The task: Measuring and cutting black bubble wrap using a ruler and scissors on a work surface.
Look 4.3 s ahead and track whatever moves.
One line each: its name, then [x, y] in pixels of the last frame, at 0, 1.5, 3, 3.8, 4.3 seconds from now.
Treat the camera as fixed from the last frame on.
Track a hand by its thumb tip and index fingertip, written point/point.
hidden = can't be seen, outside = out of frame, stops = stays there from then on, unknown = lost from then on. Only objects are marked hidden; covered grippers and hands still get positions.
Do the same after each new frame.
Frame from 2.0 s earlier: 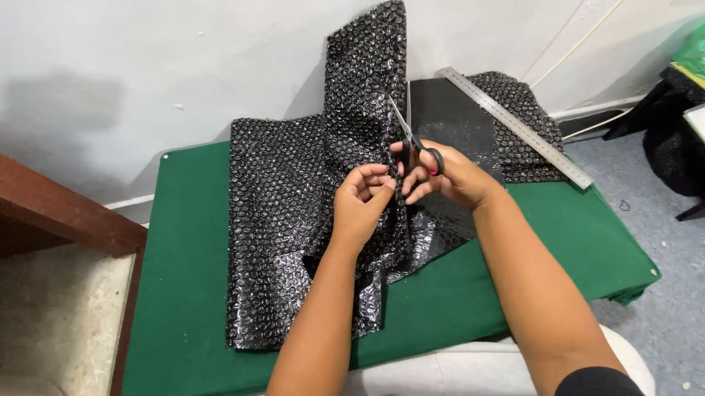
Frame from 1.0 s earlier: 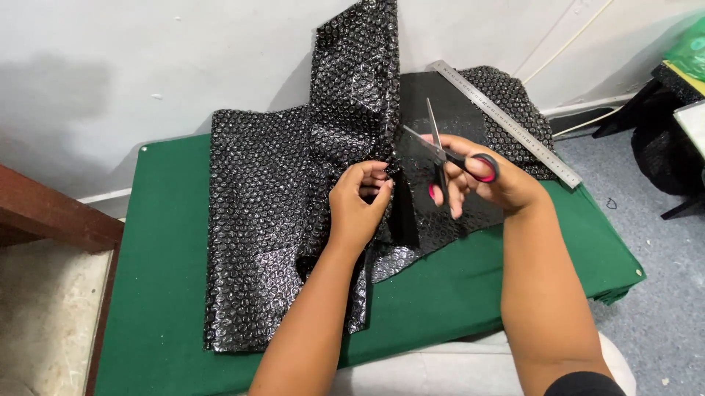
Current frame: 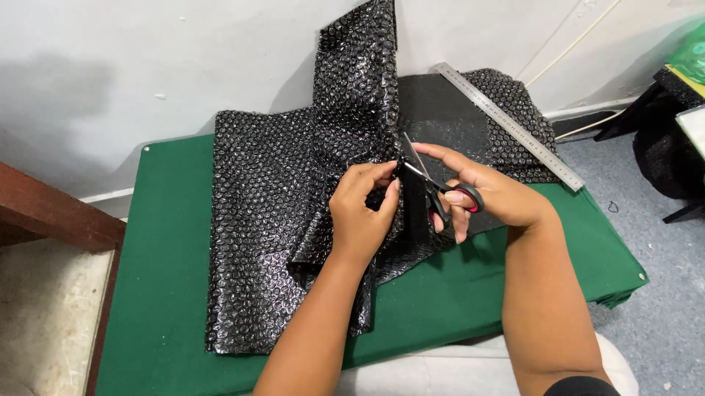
black and pink scissors: [427, 180] [403, 172] [402, 168] [399, 170] [394, 167]
left hand: [393, 180]/[394, 163] [390, 178]/[389, 158] [385, 177]/[391, 161] [383, 178]/[384, 151] [382, 177]/[380, 149]
right hand: [444, 198]/[413, 149] [412, 189]/[401, 141] [414, 187]/[403, 139] [410, 193]/[401, 140] [408, 195]/[402, 136]

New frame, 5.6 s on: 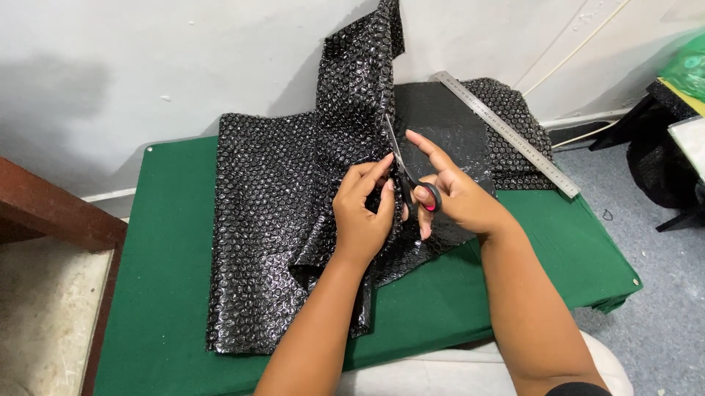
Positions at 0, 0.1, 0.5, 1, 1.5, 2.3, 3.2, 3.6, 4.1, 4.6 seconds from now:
black and pink scissors: [401, 166] [399, 165] [402, 166] [400, 162] [404, 161] [403, 160] [410, 156] stops
left hand: [388, 181]/[390, 155] [386, 182]/[387, 150] [386, 186]/[385, 150] [387, 186]/[388, 151] [390, 190]/[384, 147] [389, 194]/[388, 150] [391, 198]/[395, 153] stops
right hand: [414, 192]/[408, 135] [412, 194]/[408, 134] [413, 191]/[407, 137] [413, 188]/[410, 134] [417, 184]/[412, 134] [415, 182]/[412, 131] [426, 174]/[418, 128] stops

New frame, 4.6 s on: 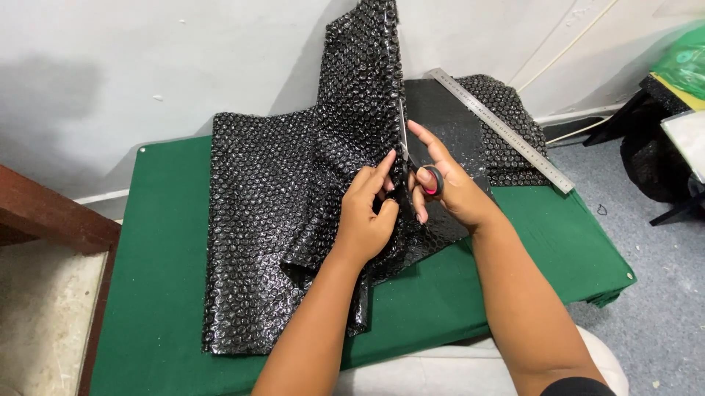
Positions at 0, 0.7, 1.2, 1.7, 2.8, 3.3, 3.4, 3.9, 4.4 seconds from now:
left hand: [385, 200]/[392, 152] [385, 201]/[393, 154] [384, 202]/[394, 154] [385, 202]/[396, 155] [388, 204]/[399, 159] [394, 174]/[376, 144] [399, 159]/[383, 134] [399, 173]/[382, 138] [395, 168]/[384, 146]
right hand: [418, 172]/[412, 126] [415, 171]/[417, 121] [416, 169]/[419, 118] [415, 168]/[421, 119] [419, 166]/[428, 116] [413, 174]/[403, 136] [417, 173]/[401, 143] [437, 162]/[398, 150] [443, 164]/[401, 153]

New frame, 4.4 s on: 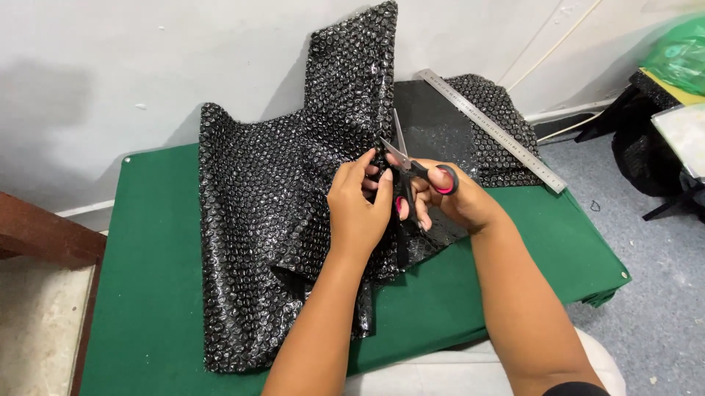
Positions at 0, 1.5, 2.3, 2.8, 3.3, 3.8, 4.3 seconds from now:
black and pink scissors: [404, 161] [402, 162] [397, 157] [396, 154] [395, 153] [400, 147] [398, 145]
right hand: [431, 170]/[389, 159] [421, 169]/[386, 176] [404, 168]/[406, 127] [400, 167]/[408, 123] [397, 168]/[410, 123] [405, 160]/[414, 121] [401, 165]/[415, 120]

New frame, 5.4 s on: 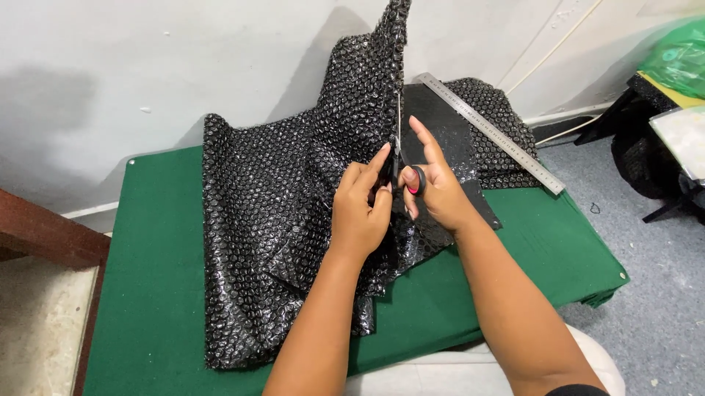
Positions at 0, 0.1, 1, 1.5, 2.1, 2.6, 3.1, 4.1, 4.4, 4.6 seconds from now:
right hand: [404, 168]/[414, 121] [403, 169]/[415, 121] [403, 171]/[417, 122] [410, 166]/[424, 116] [408, 167]/[426, 116] [409, 177]/[417, 121] [408, 178]/[416, 121] [411, 178]/[417, 119] [415, 177]/[422, 118] [406, 178]/[419, 117]

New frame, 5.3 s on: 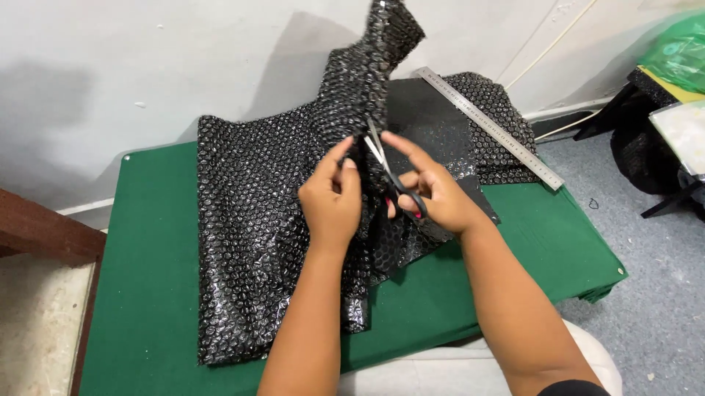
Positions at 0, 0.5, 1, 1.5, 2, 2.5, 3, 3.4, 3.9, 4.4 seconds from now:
black and pink scissors: [381, 158] [428, 130] [407, 155] [396, 162] [406, 144] [411, 139] [407, 134] [405, 131] [411, 131] [415, 132]
left hand: [346, 167]/[349, 139] [281, 160]/[286, 146] [357, 166]/[354, 136] [359, 165]/[363, 139] [380, 176]/[392, 154] [382, 178]/[397, 155] [383, 179]/[397, 157] [382, 179]/[395, 156] [381, 181]/[398, 160] [383, 183]/[402, 162]
right hand: [392, 207]/[384, 134] [456, 158]/[419, 116] [431, 182]/[395, 136] [405, 196]/[391, 130] [415, 182]/[418, 108] [414, 172]/[426, 100] [404, 172]/[429, 99] [403, 172]/[429, 102] [410, 168]/[430, 101] [413, 171]/[432, 99]

